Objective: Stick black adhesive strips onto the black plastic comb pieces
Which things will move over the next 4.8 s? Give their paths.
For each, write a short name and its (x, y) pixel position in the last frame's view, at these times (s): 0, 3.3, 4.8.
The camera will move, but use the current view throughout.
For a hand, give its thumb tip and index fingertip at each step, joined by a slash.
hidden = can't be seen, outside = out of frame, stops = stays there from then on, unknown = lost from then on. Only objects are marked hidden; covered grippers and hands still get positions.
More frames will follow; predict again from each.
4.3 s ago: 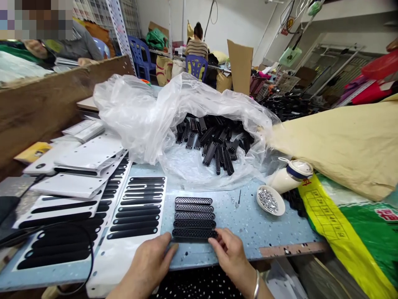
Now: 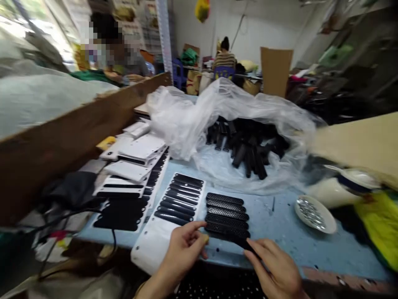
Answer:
left hand: (211, 235)/(211, 225) (340, 200)/(335, 198) (207, 234)/(213, 227)

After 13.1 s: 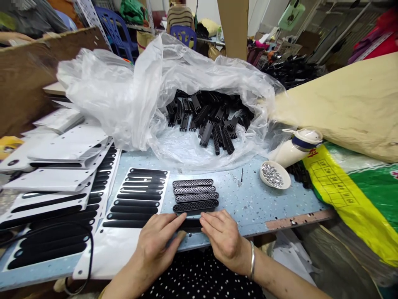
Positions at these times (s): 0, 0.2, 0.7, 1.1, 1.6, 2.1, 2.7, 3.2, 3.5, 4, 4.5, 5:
thin metal pick tool: (242, 175) (242, 175) (242, 175) (242, 175) (243, 189) (244, 212) (232, 225) (231, 224) stops
left hand: (180, 228)/(187, 217) (183, 226)/(190, 219) (185, 226)/(190, 217) (214, 227)/(219, 219) (212, 231)/(220, 223) (212, 232)/(219, 230) (214, 228)/(221, 223) (215, 229)/(222, 224) (216, 228)/(223, 221) stops
right hand: (207, 229)/(197, 221) (210, 230)/(200, 224) (229, 230)/(224, 216) (243, 177)/(244, 184) (248, 193)/(249, 198) (249, 216)/(242, 216) (235, 223)/(230, 230) (231, 221)/(228, 231) (226, 222)/(224, 230) (231, 221)/(224, 228) (231, 219)/(225, 227) (228, 222)/(226, 231)

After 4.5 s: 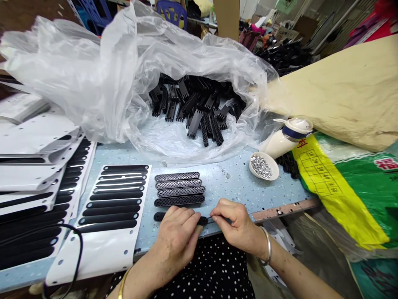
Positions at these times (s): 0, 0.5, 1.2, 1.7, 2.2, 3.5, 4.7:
thin metal pick tool: (215, 217) (213, 219) (213, 220) (230, 188) (234, 183) stops
left hand: (199, 224)/(206, 217) (199, 224)/(207, 217) (199, 223)/(207, 220) (200, 222)/(207, 217) (200, 221)/(207, 217) (159, 226)/(162, 213) (163, 224)/(166, 217)
right hand: (215, 215)/(209, 223) (212, 217)/(210, 227) (212, 219)/(207, 230) (234, 200)/(227, 196) (209, 223)/(206, 230) (206, 217)/(208, 228) (207, 217)/(211, 230)

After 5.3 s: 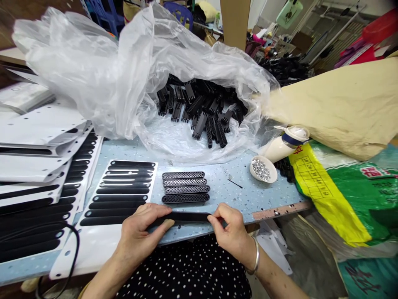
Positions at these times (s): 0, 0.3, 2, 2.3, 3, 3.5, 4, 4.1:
black adhesive strip: (110, 221) (110, 221) (110, 221) (110, 221) (110, 221) (110, 221) (120, 261) (131, 245)
white backing sheet of black strips: (111, 218) (111, 218) (111, 218) (115, 227) (99, 276) (98, 283) (94, 284) (97, 273)
right hand: (212, 215)/(217, 227) (210, 212)/(218, 217) (206, 215)/(197, 207) (186, 240)/(176, 235) (122, 278)/(106, 275) (106, 283)/(96, 271) (103, 261)/(95, 275) (116, 236)/(109, 246)

